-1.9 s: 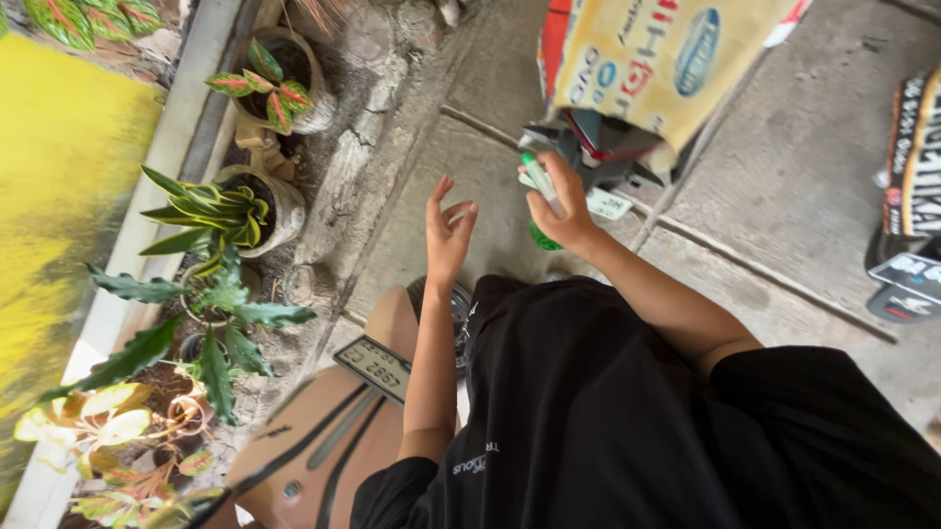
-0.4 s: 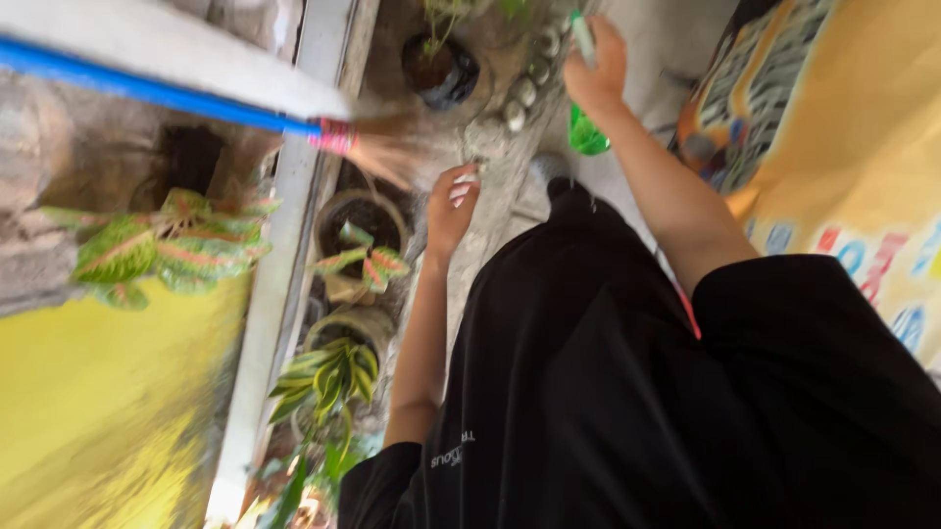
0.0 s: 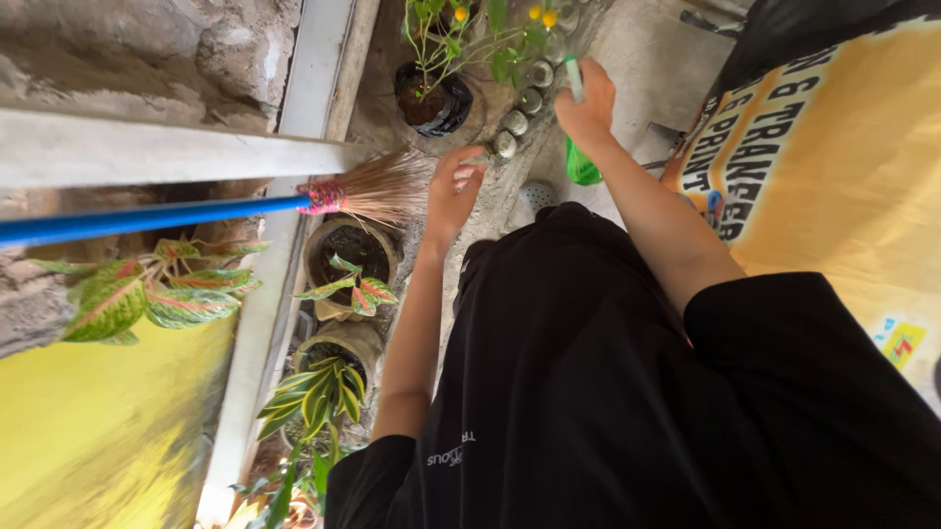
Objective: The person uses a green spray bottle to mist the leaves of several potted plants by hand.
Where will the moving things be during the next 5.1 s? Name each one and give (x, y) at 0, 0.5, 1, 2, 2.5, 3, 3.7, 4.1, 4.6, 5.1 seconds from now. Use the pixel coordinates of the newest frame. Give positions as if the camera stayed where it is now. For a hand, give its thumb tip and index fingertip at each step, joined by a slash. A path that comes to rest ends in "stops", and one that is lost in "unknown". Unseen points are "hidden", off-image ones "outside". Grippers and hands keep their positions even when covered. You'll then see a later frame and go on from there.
green spray bottle: (581, 132) (559, 112) (550, 109) (509, 128) (510, 129) (516, 145) (578, 156) (573, 161) (562, 162) (588, 155)
left hand: (481, 170)/(479, 149) (468, 145)/(465, 127) (473, 139)/(472, 121) (437, 157)/(434, 141) (432, 162)/(430, 146) (438, 166)/(436, 149) (463, 175)/(462, 158) (459, 178)/(459, 161) (460, 176)/(460, 160) (499, 183)/(501, 167)
right hand: (568, 85)/(572, 72) (546, 70)/(549, 46) (534, 73)/(536, 47) (474, 104)/(474, 82) (476, 110)/(472, 89) (489, 110)/(486, 96) (570, 103)/(568, 91) (564, 112)/(562, 101) (542, 119)/(541, 108) (576, 123)/(574, 98)

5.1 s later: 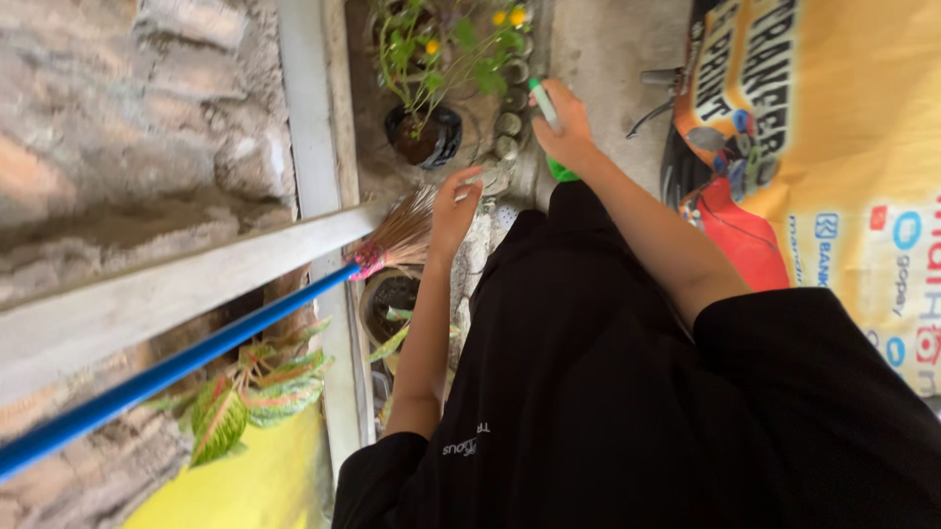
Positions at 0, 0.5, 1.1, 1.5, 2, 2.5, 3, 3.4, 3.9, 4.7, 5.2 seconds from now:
green spray bottle: (556, 140) (601, 141) (641, 142) (623, 159) (594, 173) (613, 155) (641, 133) (651, 101) (672, 49) (672, 9) (659, 16)
left hand: (480, 185)/(479, 170) (527, 165)/(527, 151) (547, 174)/(544, 161) (531, 206)/(531, 193) (499, 220)/(496, 207) (509, 202)/(507, 191) (529, 188)/(527, 175) (538, 155)/(535, 142) (551, 93)/(548, 81) (592, 25)/outside (570, 33)/(558, 7)
right hand: (538, 113)/(532, 90) (578, 103)/(569, 95) (614, 113)/(605, 98) (598, 135)/(591, 119) (570, 135)/(561, 128) (591, 112)/(585, 103) (622, 93)/(613, 77) (627, 59)/(620, 48) (649, 11)/(638, 3) (623, 12)/outside (614, 23)/(602, 8)

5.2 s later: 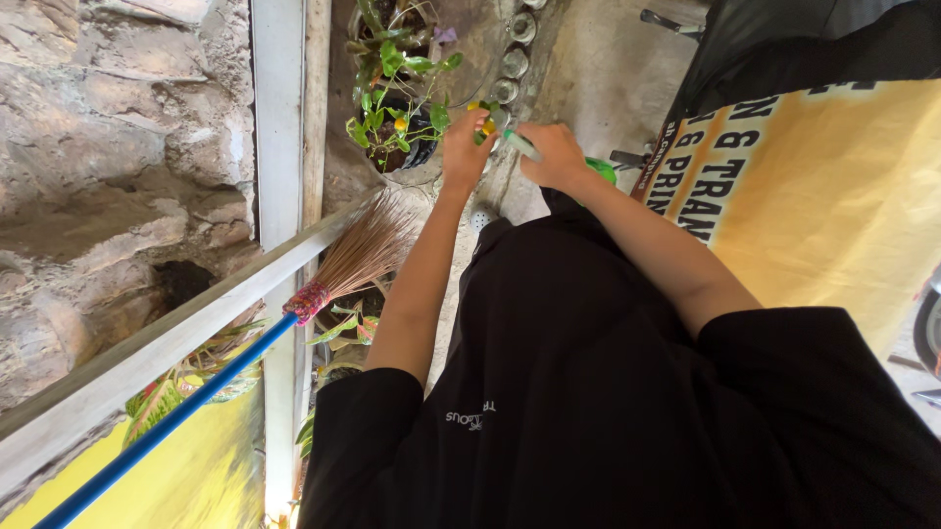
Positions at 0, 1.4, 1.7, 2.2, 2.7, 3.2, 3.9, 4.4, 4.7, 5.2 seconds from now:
green spray bottle: (563, 159) (551, 173) (541, 175) (492, 176) (432, 208) (421, 221) (420, 218) (419, 225) stops
left hand: (498, 136)/(487, 112) (466, 135)/(457, 122) (474, 141)/(468, 127) (472, 214)/(433, 160) (443, 196)/(407, 169) (421, 198)/(409, 187) (421, 200)/(412, 184) stops
right hand: (522, 156)/(513, 140) (510, 166)/(506, 149) (505, 170)/(499, 156) (456, 181)/(450, 139) (411, 210)/(397, 161) (459, 196)/(454, 136) (482, 184)/(478, 139) (483, 185)/(479, 145) (492, 184)/(489, 144) (509, 184)/(507, 146)

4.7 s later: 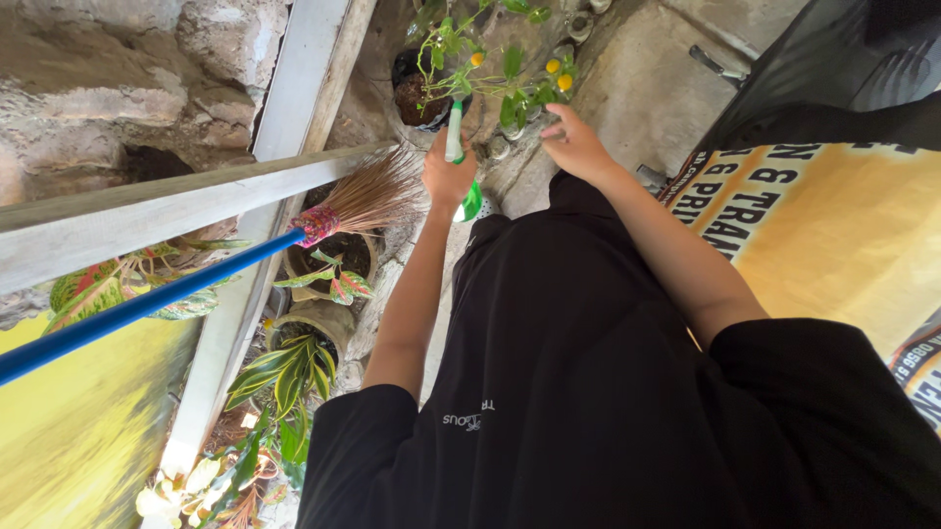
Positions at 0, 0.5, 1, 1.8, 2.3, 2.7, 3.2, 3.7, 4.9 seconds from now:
green spray bottle: (462, 173) (464, 176) (470, 182) (459, 197) (460, 197) (462, 206) (426, 227) (387, 234) (322, 300)
left hand: (468, 149)/(465, 139) (468, 155)/(463, 136) (470, 149)/(465, 143) (461, 167)/(450, 158) (463, 167)/(453, 158) (469, 190)/(468, 171) (430, 210)/(425, 190) (390, 217)/(385, 201) (307, 288)/(289, 279)
right hand: (545, 142)/(548, 100) (561, 145)/(565, 106) (569, 147)/(571, 107) (557, 149)/(559, 110) (556, 149)/(558, 112) (535, 158)/(533, 121) (494, 178)/(488, 143) (434, 178)/(426, 144) (266, 239)/(260, 238)

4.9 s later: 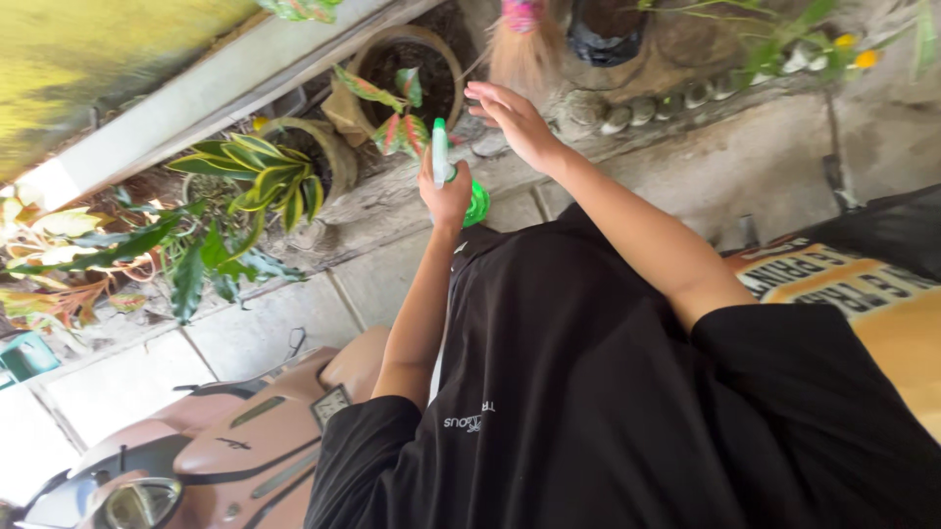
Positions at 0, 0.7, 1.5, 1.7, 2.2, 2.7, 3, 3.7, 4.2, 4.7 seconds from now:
green spray bottle: (462, 185) (410, 114) (410, 121) (413, 135) (425, 191) (441, 230) (459, 243) (501, 222) (509, 206) (510, 182)
left hand: (458, 163)/(453, 142) (403, 80)/(393, 68) (410, 91)/(396, 80) (411, 104)/(398, 93) (437, 171)/(416, 147) (458, 209)/(436, 186) (455, 223)/(447, 192) (458, 171)/(459, 166) (467, 158)/(471, 157) (460, 137)/(462, 134)
right hand: (483, 94)/(466, 83) (414, 167)/(408, 87) (395, 159)/(403, 68) (400, 172)/(393, 83) (411, 214)/(410, 142) (422, 215)/(434, 182) (439, 222)/(453, 204) (484, 206)/(500, 182) (491, 192)/(504, 172) (493, 169)/(504, 145)

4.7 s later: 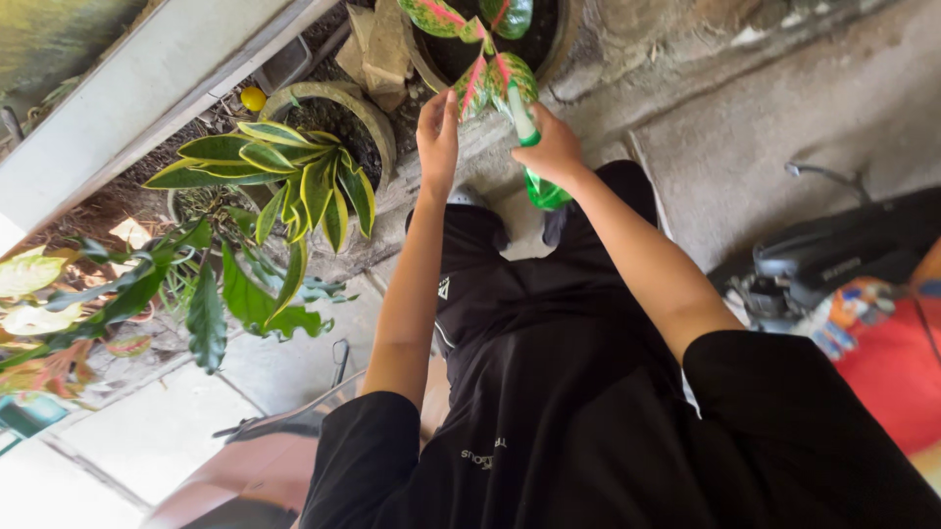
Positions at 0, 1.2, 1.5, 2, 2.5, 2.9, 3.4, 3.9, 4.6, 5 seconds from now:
green spray bottle: (540, 165) (530, 127) (515, 129) (500, 114) (506, 120) (506, 120) (501, 123) (495, 126) (524, 113) (521, 116)
left hand: (451, 100)/(452, 93) (447, 49)/(433, 35) (453, 48)/(440, 30) (456, 43)/(452, 35) (440, 36)/(448, 29) (456, 47)/(444, 29) (412, 44)/(403, 26) (432, 68)/(421, 33) (473, 61)/(453, 31) (464, 47)/(465, 44)
right hand: (512, 149)/(524, 105) (511, 126)/(500, 100) (495, 129)/(487, 107) (483, 113)/(472, 89) (487, 117)/(483, 98) (488, 116)/(485, 95) (485, 119)/(477, 89) (478, 126)/(468, 86) (506, 114)/(499, 85) (507, 117)/(496, 83)

